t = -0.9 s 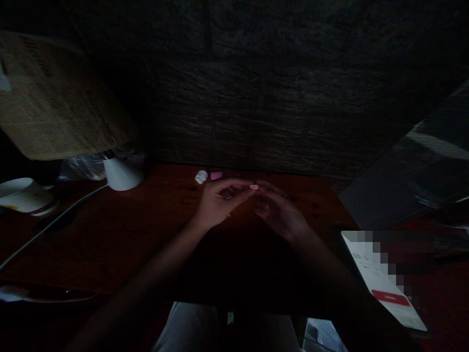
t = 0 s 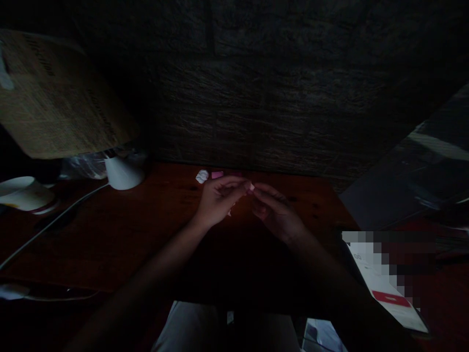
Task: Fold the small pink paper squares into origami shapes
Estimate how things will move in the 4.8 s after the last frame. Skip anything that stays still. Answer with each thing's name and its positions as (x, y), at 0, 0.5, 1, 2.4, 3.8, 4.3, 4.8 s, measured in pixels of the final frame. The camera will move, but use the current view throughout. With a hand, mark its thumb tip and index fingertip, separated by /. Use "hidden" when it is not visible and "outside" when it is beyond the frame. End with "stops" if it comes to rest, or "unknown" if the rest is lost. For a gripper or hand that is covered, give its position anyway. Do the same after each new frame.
left hand: (254, 187)/(251, 187) (257, 191)/(254, 186) (254, 189)/(254, 183) (251, 189)/(254, 184) (254, 192)/(254, 177) (253, 191)/(254, 184) (253, 188)/(253, 184)

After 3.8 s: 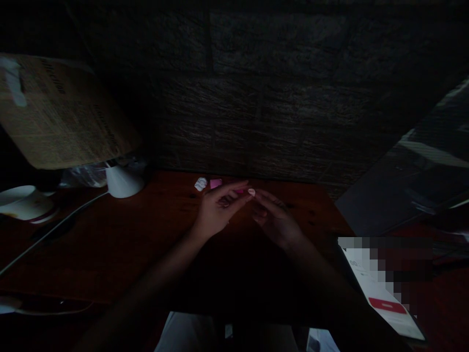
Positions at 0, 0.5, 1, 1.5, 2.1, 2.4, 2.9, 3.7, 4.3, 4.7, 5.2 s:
left hand: (251, 199)/(251, 185) (250, 198)/(251, 192) (250, 196)/(250, 192) (251, 196)/(250, 192) (250, 195)/(248, 194) (231, 177)/(227, 169) (248, 201)/(248, 205) (248, 196)/(247, 198) (248, 197)/(248, 197) (248, 196)/(248, 199) (243, 196)/(244, 196)
right hand: (253, 196)/(252, 191) (252, 200)/(253, 192) (251, 202)/(252, 194) (250, 202)/(252, 195) (249, 200)/(247, 191) (252, 198)/(249, 189) (250, 200)/(250, 191) (244, 204)/(244, 198) stops

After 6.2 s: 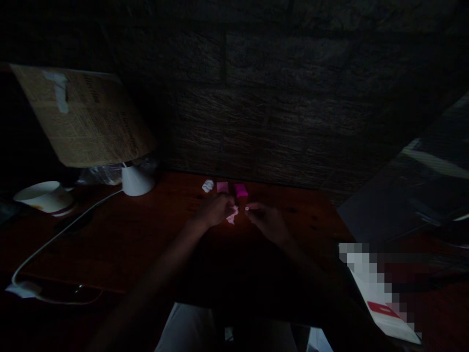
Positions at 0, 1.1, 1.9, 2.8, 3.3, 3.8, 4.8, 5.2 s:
small light pink paper piece: (247, 208) (247, 208) (251, 198) (252, 206) (252, 209) (254, 207) (255, 205) (254, 203)
left hand: (234, 209)/(234, 210) (223, 206)/(228, 208) (250, 204)/(252, 202) (255, 214)/(256, 208) (257, 216)/(257, 209) (253, 210)/(254, 205) (257, 212)/(258, 202) (257, 208)/(259, 200)
right hand: (247, 211)/(244, 211) (246, 211)/(244, 211) (251, 204)/(248, 199) (254, 209)/(251, 202) (257, 209)/(252, 203) (256, 207)/(252, 202) (254, 203)/(252, 200) (256, 202)/(253, 198)

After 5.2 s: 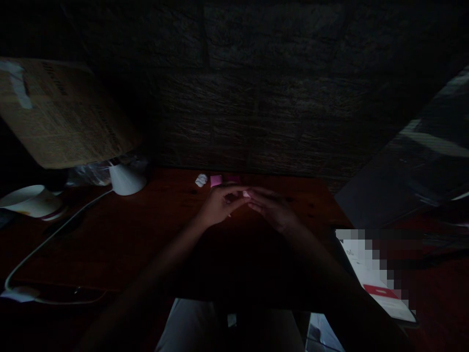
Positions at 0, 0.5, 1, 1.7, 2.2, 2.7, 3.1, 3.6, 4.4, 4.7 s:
left hand: (250, 199)/(252, 191) (249, 199)/(250, 189) (248, 200)/(250, 189) (248, 192)/(249, 189) (248, 190)/(248, 187) (247, 193)/(248, 187) (248, 197)/(247, 186) (249, 195)/(246, 187) stops

